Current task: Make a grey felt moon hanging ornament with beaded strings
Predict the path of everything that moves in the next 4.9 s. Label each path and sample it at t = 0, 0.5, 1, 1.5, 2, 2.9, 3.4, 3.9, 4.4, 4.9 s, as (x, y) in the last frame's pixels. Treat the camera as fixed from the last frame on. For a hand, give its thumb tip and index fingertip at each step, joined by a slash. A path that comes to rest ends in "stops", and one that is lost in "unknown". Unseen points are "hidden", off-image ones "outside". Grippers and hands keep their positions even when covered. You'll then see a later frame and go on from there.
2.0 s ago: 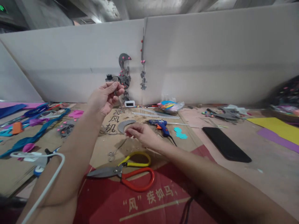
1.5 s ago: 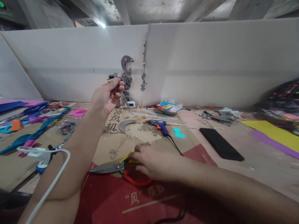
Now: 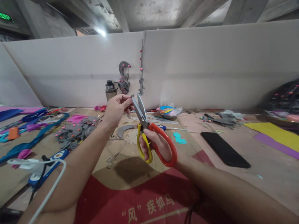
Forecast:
scissors with red and yellow handles: (146, 127) (148, 125) (150, 125) (141, 133) (142, 134) (154, 124) (155, 124) (122, 169) (108, 165) (108, 165)
grey yarn string: (130, 101) (135, 103) (135, 105) (117, 98) (117, 98) (125, 100) (126, 102) (95, 76) (106, 77) (117, 88)
left hand: (135, 99)/(132, 101) (138, 101)/(136, 103) (140, 102)/(137, 105) (117, 87)/(116, 90) (117, 87)/(117, 89) (126, 91)/(125, 93) (128, 93)/(126, 96) (100, 70)/(102, 73) (107, 74)/(105, 75) (118, 80)/(116, 84)
right hand: (143, 129)/(142, 140) (146, 126)/(144, 136) (148, 126)/(147, 137) (144, 132)/(139, 151) (145, 132)/(137, 144) (155, 123)/(145, 124) (157, 122)/(147, 126) (125, 185)/(126, 176) (128, 128)/(124, 124) (127, 133)/(124, 128)

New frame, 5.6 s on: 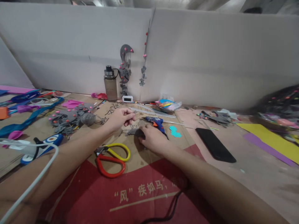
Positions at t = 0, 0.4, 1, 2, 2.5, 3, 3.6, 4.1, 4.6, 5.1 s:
grey felt crescent moon: (137, 131) (136, 131) (132, 134) (142, 137) (136, 133) (139, 133) (136, 132) (134, 121) (134, 121) (135, 123)
grey yarn string: (129, 123) (114, 122) (116, 125) hidden hidden hidden hidden hidden hidden hidden
left hand: (137, 113)/(135, 118) (114, 107)/(115, 109) (118, 120)/(117, 122) (140, 132)/(139, 134) (114, 108)/(114, 110) (128, 128)/(127, 130) (129, 127)/(129, 130) (130, 124)/(126, 127) (130, 124)/(127, 125) (132, 127)/(131, 128)
right hand: (141, 138)/(141, 131) (137, 132)/(134, 125) (131, 142)/(129, 142) (138, 126)/(136, 129) (138, 138)/(139, 133) (144, 126)/(143, 125) (140, 140)/(141, 132) (139, 126)/(141, 127) stops

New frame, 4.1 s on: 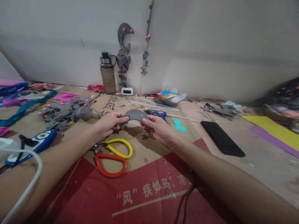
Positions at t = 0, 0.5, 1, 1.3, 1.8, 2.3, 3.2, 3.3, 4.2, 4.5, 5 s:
grey felt crescent moon: (135, 114) (135, 114) (136, 116) (137, 117) (135, 115) (135, 118) (137, 121) (137, 122) (134, 109) (136, 110) (123, 100)
left hand: (131, 118)/(126, 121) (130, 117)/(128, 119) (133, 120)/(131, 122) (136, 120)/(134, 121) (134, 117)/(132, 119) (136, 120)/(134, 124) (138, 124)/(136, 126) (139, 125)/(136, 127) (128, 112)/(126, 115) (130, 113)/(127, 116) (119, 104)/(118, 104)
right hand: (141, 120)/(142, 121) (141, 119)/(140, 120) (142, 120)/(141, 121) (140, 121)/(140, 123) (141, 118)/(142, 113) (144, 121)/(144, 123) (144, 119)/(143, 118) (144, 119)/(142, 119) (140, 121)/(141, 118) (139, 120)/(139, 122) (133, 127)/(134, 133)

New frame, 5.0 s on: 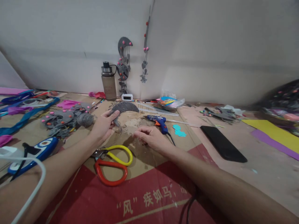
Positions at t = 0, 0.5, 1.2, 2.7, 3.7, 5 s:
grey felt crescent moon: (124, 107) (140, 128) (138, 124) (134, 122) (136, 129) (122, 117)
left hand: (120, 111)/(119, 111) (129, 135)/(137, 127) (139, 128)/(138, 125) (133, 124)/(129, 128) (134, 129)/(134, 129) (121, 119)/(118, 119)
right hand: (134, 134)/(135, 139) (145, 121)/(145, 123) (146, 120)/(148, 118) (142, 127)/(139, 129) (146, 113)/(145, 117) (120, 162)/(114, 155)

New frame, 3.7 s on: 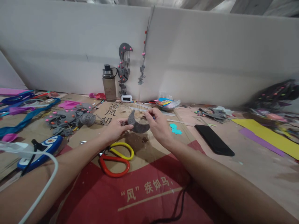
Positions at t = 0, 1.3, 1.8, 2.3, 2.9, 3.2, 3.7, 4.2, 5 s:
scissors with red and yellow handles: (106, 152) (105, 150) (133, 127) (135, 126) (135, 128) (135, 128) (136, 125) stops
grey felt crescent moon: (137, 126) (124, 116) (112, 105) (123, 113) (124, 114) (124, 114) (122, 114) (126, 120) (124, 116)
left hand: (135, 127)/(135, 127) (122, 118)/(120, 118) (111, 108)/(105, 108) (123, 114)/(123, 115) (124, 115)/(125, 115) (124, 115)/(125, 117) (122, 115)/(121, 117) (125, 118)/(127, 116) (123, 115)/(121, 116)
right hand: (146, 112)/(145, 115) (123, 156)/(116, 151) (135, 141)/(129, 121) (137, 134)/(137, 122) (140, 135)/(137, 123) (141, 134)/(137, 123) (138, 132)/(136, 121) stops

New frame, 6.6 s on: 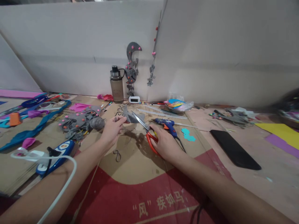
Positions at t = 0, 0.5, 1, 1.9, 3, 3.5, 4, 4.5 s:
scissors with red and yellow handles: (148, 130) (146, 131) (147, 132) (147, 131) (145, 135) (145, 136) (149, 133) (146, 135)
grey felt crescent moon: (131, 118) (129, 120) (129, 122) (125, 129) (120, 126) (121, 128) stops
left hand: (128, 117)/(124, 120) (129, 119)/(125, 119) (127, 119)/(123, 121) (125, 119)/(120, 121) (122, 117)/(114, 119) (122, 118)/(116, 119) (121, 117)/(115, 119) (123, 118)/(118, 119)
right hand: (151, 137)/(149, 126) (150, 139)/(148, 128) (151, 140)/(148, 128) (152, 139)/(148, 127) (150, 143)/(146, 132) (151, 143)/(147, 132) (150, 140)/(147, 129) (149, 142)/(147, 131)

